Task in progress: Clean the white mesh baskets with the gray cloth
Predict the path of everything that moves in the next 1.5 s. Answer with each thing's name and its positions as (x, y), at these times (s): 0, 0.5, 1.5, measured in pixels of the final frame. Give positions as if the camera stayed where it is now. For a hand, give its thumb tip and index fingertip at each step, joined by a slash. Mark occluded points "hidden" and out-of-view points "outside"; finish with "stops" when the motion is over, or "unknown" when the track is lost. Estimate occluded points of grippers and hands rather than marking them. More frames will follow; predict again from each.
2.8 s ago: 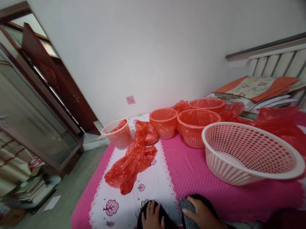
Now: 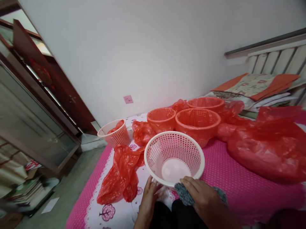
white mesh basket: (175, 160) (161, 163) (163, 163)
gray cloth: (187, 194) (177, 192) (204, 171)
left hand: (156, 179)/(156, 172) (135, 178)/(139, 174) (134, 216)/(134, 215)
right hand: (196, 193)/(180, 181) (184, 189)/(169, 182) (206, 166)/(207, 160)

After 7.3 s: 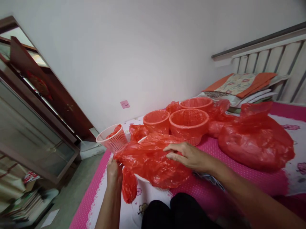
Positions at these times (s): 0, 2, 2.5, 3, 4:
right hand: (168, 152)/(164, 152) (178, 133)/(174, 134) (176, 137)/(174, 136) (178, 137)/(177, 138) (161, 132)/(161, 134)

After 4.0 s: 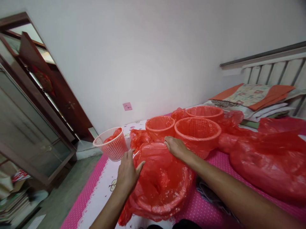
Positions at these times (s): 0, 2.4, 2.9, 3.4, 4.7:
right hand: (166, 141)/(166, 143) (165, 151)/(166, 152) unknown

